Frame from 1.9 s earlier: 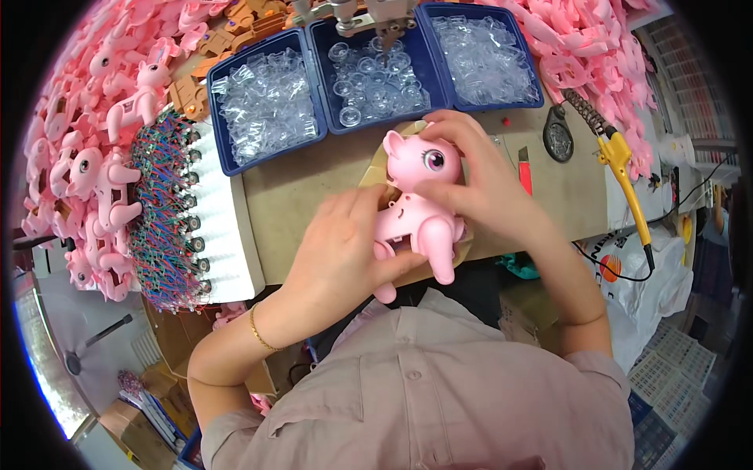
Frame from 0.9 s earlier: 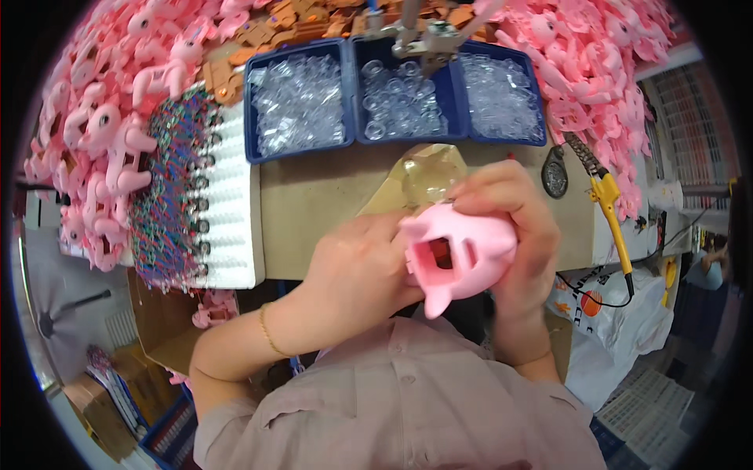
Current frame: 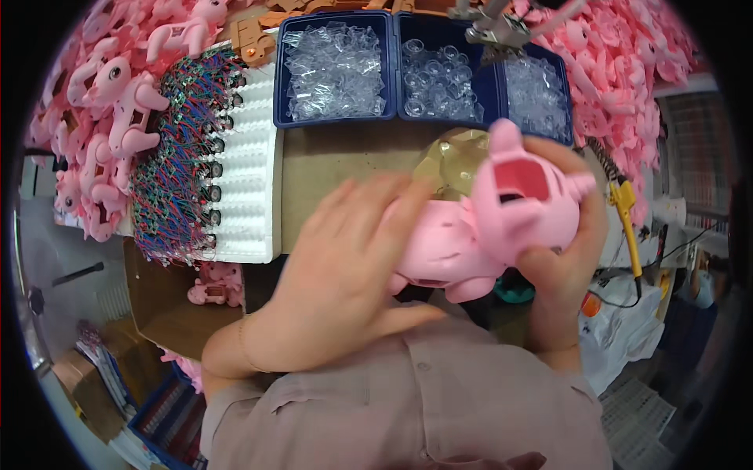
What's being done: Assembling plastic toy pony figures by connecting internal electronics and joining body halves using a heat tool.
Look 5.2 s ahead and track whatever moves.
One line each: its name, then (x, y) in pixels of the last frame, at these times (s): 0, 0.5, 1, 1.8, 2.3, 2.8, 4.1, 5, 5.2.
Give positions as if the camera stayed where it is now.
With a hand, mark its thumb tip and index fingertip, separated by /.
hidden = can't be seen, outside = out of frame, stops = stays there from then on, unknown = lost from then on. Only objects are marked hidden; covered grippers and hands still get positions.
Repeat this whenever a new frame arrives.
assembled pink toy pony: (476, 233) (449, 193) (455, 272) (477, 244) (207, 289) (196, 287) hidden hidden hidden
orange-brown gearbox module: hidden hidden hidden hidden hidden hidden hidden outside (328, 57)
left hand: (416, 294)/(414, 192) (429, 269)/(397, 164) (442, 304)/(439, 243) (430, 334)/(434, 211) (204, 288)/(212, 287) (205, 256)/(198, 253) outside outside (319, 60)/(325, 40)
right hand: (519, 257)/(526, 135) (530, 205)/(461, 184) (498, 291)/(443, 261) (527, 249)/(441, 246) (473, 230)/(459, 229) (446, 266)/(437, 259) outside (611, 45)/(618, 37) (565, 208)/(576, 200)

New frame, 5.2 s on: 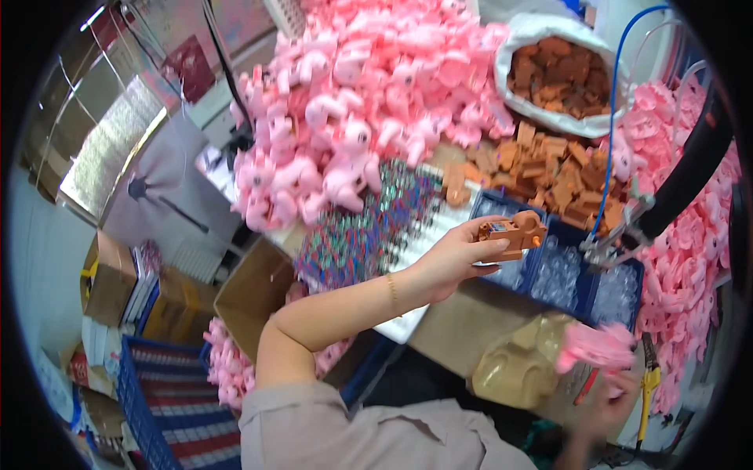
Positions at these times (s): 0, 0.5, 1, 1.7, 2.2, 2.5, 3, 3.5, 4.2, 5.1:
orange-brown gearbox module: (513, 237) (510, 346) (524, 347) (525, 379) (542, 360) (531, 361) stops
pink pony body half shell: (595, 348) (549, 339) (532, 352) stops
wire harness with speaker and LEDs: hidden hidden hidden hidden hidden hidden hidden (425, 213) (502, 356) (505, 343)
left hand: (509, 239)/(511, 221) (500, 349)/(502, 336) (528, 334)/(525, 338) (493, 388)/(521, 363) (521, 383)/(533, 351) (411, 206)/(402, 206) (420, 198)/(417, 187) (406, 197)/(415, 175) (490, 362)/(498, 347) (497, 342)/(498, 339)
right hand: (603, 377)/(612, 371) (519, 391)/(533, 361) (533, 374)/(540, 364) (531, 400)/(544, 373) (553, 376)/(558, 349) (572, 377)/(571, 368) (567, 373)/(563, 366) (546, 390)/(545, 378) (565, 329)/(570, 315) (522, 377)/(528, 369)

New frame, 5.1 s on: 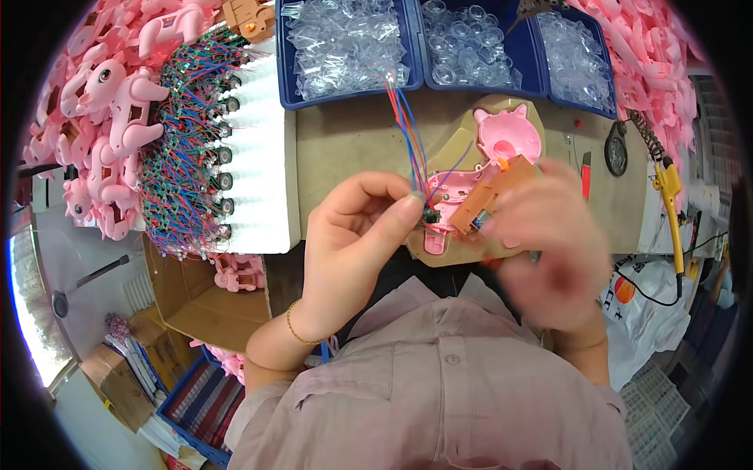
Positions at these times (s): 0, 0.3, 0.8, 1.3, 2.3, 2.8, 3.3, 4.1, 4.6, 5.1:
wire harness with speaker and LEDs: (424, 197) (440, 192) (435, 203) (387, 195) (364, 192) (425, 187) (325, 215) (446, 238) stops
yellow soldering iron: (668, 183) (668, 183) (668, 183) (668, 183) (668, 183) (668, 183) (668, 183) (650, 254) (609, 287) (570, 318)
left hand: (406, 203)/(408, 194) (431, 218)/(430, 204) (410, 186)/(417, 175) (367, 193)/(377, 175) (337, 189)/(337, 200) (420, 202)/(416, 201) (316, 212)/(322, 203) (439, 246)/(450, 235) (441, 239)/(441, 230) (456, 237)/(454, 229)
right hand: (484, 250)/(488, 238) (466, 171)/(472, 156) (459, 201)/(460, 195) (502, 243)/(525, 186) (410, 208)/(396, 197) (462, 182)/(445, 170) (527, 225)/(523, 195) (661, 272)/(673, 250) (615, 333)/(641, 279) (558, 368)/(615, 324)

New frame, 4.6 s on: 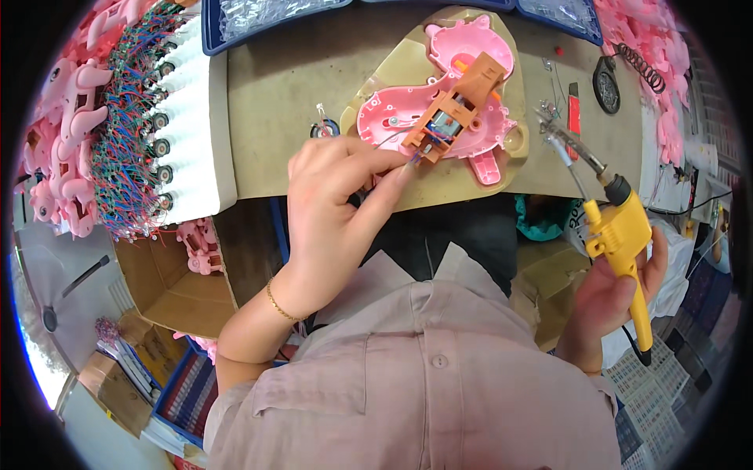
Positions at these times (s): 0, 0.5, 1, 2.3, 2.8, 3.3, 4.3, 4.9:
wire harness with speaker and LEDs: (394, 168) (393, 172) (381, 182) (415, 150) (386, 167) (390, 166) (386, 175) (393, 171)
yellow soldering iron: (620, 230) (576, 271) (531, 269) (603, 252) (568, 229) (559, 227) (612, 230) (571, 242)
left hand: (394, 175)/(392, 164) (413, 171)/(409, 162) (410, 155)/(406, 155) (399, 161)/(401, 151) (423, 148)/(413, 142) (425, 151)/(417, 144) (427, 164)/(428, 157) (431, 153)/(424, 150)
right hand: (631, 291)/(652, 225) (562, 338)/(631, 279) (508, 313)/(566, 293) (587, 320)/(638, 256) (579, 315)/(615, 225) (553, 306)/(602, 241) (597, 310)/(648, 243) (565, 344)/(617, 262)

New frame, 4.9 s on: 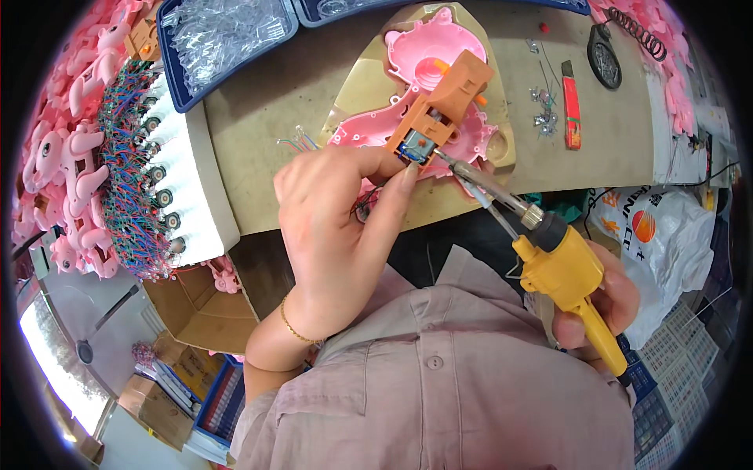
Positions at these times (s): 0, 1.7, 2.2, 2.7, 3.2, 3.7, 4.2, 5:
orange-brown gearbox module: (440, 110) (440, 110) (444, 101) (466, 79) (377, 105) (374, 102) stops
wire harness with speaker and LEDs: (367, 204) (371, 203) (311, 146) (329, 158) (348, 172) (370, 187) (371, 185) (375, 184)
yellow soldering iron: (560, 266) (599, 248) (652, 232) (660, 199) (634, 176) (569, 220) (546, 223) (556, 221)
left hand: (405, 179)/(395, 179) (404, 182)/(395, 176) (414, 205)/(448, 184) (454, 132)/(478, 115) (402, 143)/(396, 127) (406, 149)/(399, 142) stops
right hand: (560, 363)/(617, 281) (582, 329)/(651, 268) (637, 291)/(672, 240) (660, 246)/(675, 206) (644, 248)/(657, 183) (567, 323)/(616, 234) (562, 285)/(560, 211) (551, 281)/(557, 208)

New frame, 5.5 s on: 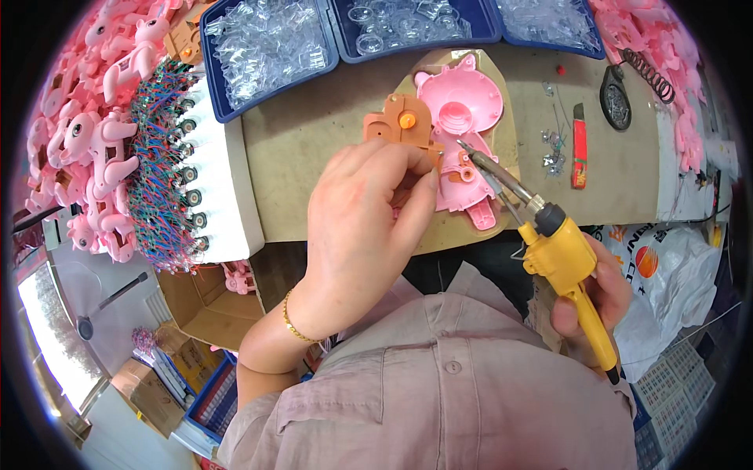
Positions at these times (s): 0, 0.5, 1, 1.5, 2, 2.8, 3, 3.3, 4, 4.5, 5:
orange-brown gearbox module: (401, 134) (394, 160) (425, 153) (410, 111) (437, 203) (417, 232) (417, 232) (417, 232) (417, 232) (454, 193) (424, 239)
wire harness with speaker and LEDs: (398, 211) (355, 220) (367, 227) (286, 179) (377, 177) (364, 170) (374, 196) (373, 194) (376, 178) (420, 141) (421, 120)
yellow soldering iron: (559, 256) (716, 213) (684, 135) stops
left hand: (426, 180)/(419, 176) (395, 194)/(390, 186) (314, 235)/(310, 220) (302, 166)/(299, 156) (375, 214)/(374, 185) (377, 199)/(364, 207) (368, 211)/(353, 218) (360, 220)/(356, 197) (368, 233)/(367, 189) (402, 149)/(395, 138) (417, 140)/(409, 129)
right hand: (556, 334)/(602, 268) (707, 238)/(715, 212) (617, 176)/(613, 162) (445, 94)/(436, 76) (442, 201)/(418, 166) (409, 211)/(395, 195) (416, 211)/(406, 196) (406, 203)/(405, 194) (394, 183)/(383, 149) (494, 172)/(498, 158) (454, 111)/(452, 91)

